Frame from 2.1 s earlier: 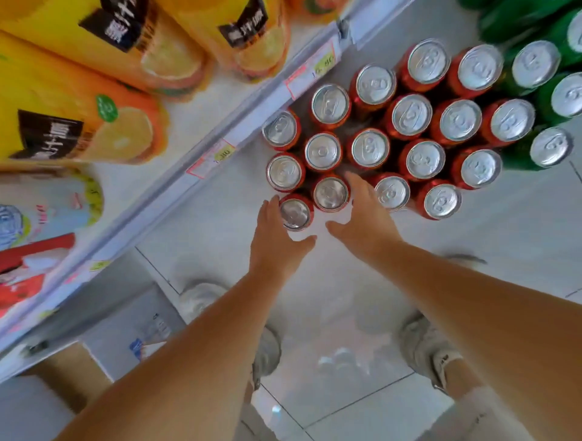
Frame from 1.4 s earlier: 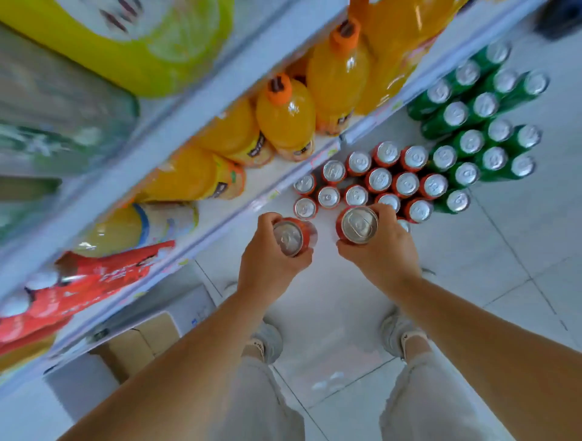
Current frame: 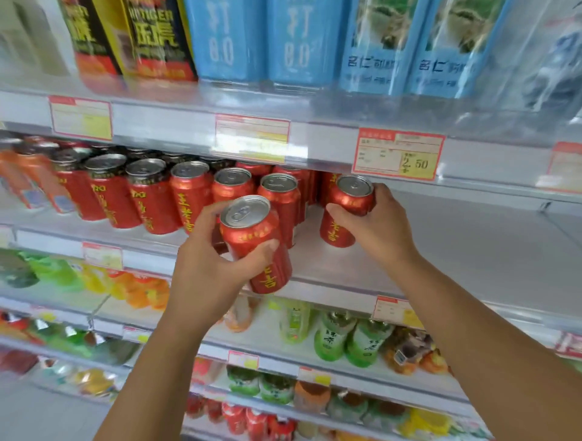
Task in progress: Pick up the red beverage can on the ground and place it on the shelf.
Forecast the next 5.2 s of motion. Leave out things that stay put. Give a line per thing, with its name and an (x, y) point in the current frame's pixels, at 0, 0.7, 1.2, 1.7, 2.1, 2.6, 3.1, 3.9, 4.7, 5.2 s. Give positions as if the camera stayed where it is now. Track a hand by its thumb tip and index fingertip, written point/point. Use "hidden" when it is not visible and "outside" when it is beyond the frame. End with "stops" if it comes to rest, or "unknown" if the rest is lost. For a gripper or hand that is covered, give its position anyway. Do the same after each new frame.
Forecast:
red beverage can: (256, 244) (273, 238) (335, 216) (325, 221) (321, 219) (328, 210) stops
red beverage can: (346, 210) (330, 197) (333, 178) stops
left hand: (276, 247)/(252, 206) (293, 244)/(272, 204) (357, 231)/(327, 181) (302, 275)/(288, 260) (303, 276)/(289, 261) (319, 294)/(319, 277) outside outside outside outside/(484, 437)
right hand: (327, 205)/(353, 187) (317, 213)/(343, 180) (312, 253)/(336, 207) (301, 244)/(337, 207) (306, 244)/(338, 209) (407, 268)/(415, 250) outside outside outside outside

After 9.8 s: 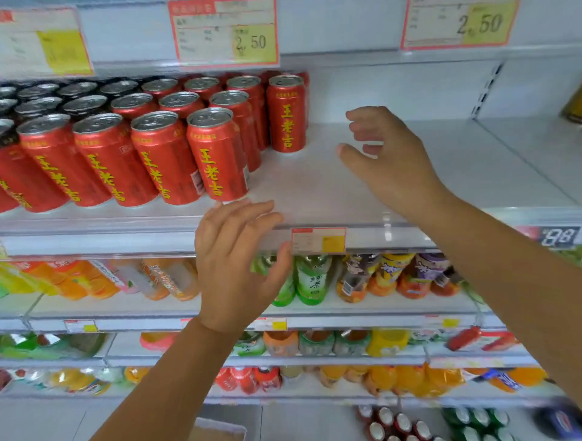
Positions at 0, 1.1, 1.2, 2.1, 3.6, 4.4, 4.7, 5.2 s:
red beverage can: (376, 431) (376, 431) (376, 431) (398, 429) (192, 201) (206, 199) (246, 177) (289, 166)
red beverage can: hidden outside outside outside (302, 150) (286, 132) (269, 103) (269, 103)
left hand: (285, 236)/(278, 216) outside/(371, 428) outside/(377, 425) outside/(399, 421) (206, 193)/(173, 149) (220, 188)/(187, 143) (261, 169)/(225, 120) (248, 238)/(226, 210)
right hand: (338, 145)/(348, 114) outside outside outside (281, 143)/(313, 108) (276, 153)/(317, 116) (250, 222)/(254, 139) (270, 196)/(298, 143)

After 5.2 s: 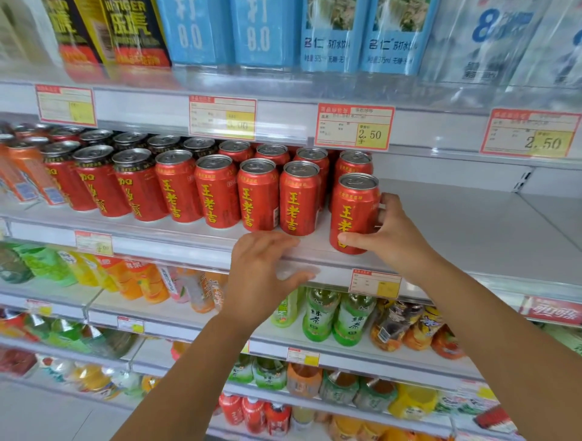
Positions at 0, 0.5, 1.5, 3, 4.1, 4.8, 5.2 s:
red beverage can: (354, 214) (345, 207) hidden hidden (374, 195) stops
red beverage can: hidden hidden outside outside (477, 316) (364, 236) (390, 248)
red beverage can: hidden hidden outside outside outside (423, 202) (412, 189)
left hand: (314, 270)/(294, 243) (315, 272)/(296, 244) outside outside (490, 342)/(455, 274) (374, 234)/(356, 192) (395, 235)/(370, 197)
right hand: (338, 238)/(364, 196) (333, 231)/(359, 199) outside outside outside (419, 200)/(426, 172) (402, 204)/(415, 181)

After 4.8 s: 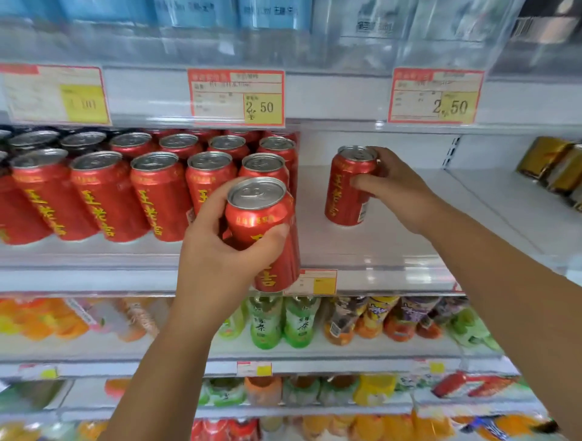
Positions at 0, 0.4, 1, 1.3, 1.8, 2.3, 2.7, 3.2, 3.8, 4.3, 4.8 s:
red beverage can: (263, 234) (292, 243) (289, 216) (305, 217) (359, 198) (325, 167) (317, 159) (320, 153) stops
red beverage can: (351, 185) (341, 173) (318, 145) (317, 145) (320, 140) stops
left hand: (284, 229)/(263, 181) (309, 227)/(280, 185) (300, 207)/(279, 170) (321, 209)/(301, 165) (379, 195)/(341, 156) (322, 266)/(304, 251) (322, 265)/(303, 250) (414, 368)/(414, 360) outside outside outside
right hand: (348, 184)/(353, 154) (334, 190)/(347, 165) (317, 156)/(329, 146) (316, 161)/(333, 147) (347, 233)/(340, 184) (312, 185)/(335, 157) (305, 175)/(327, 153) (489, 254)/(499, 240) outside outside outside

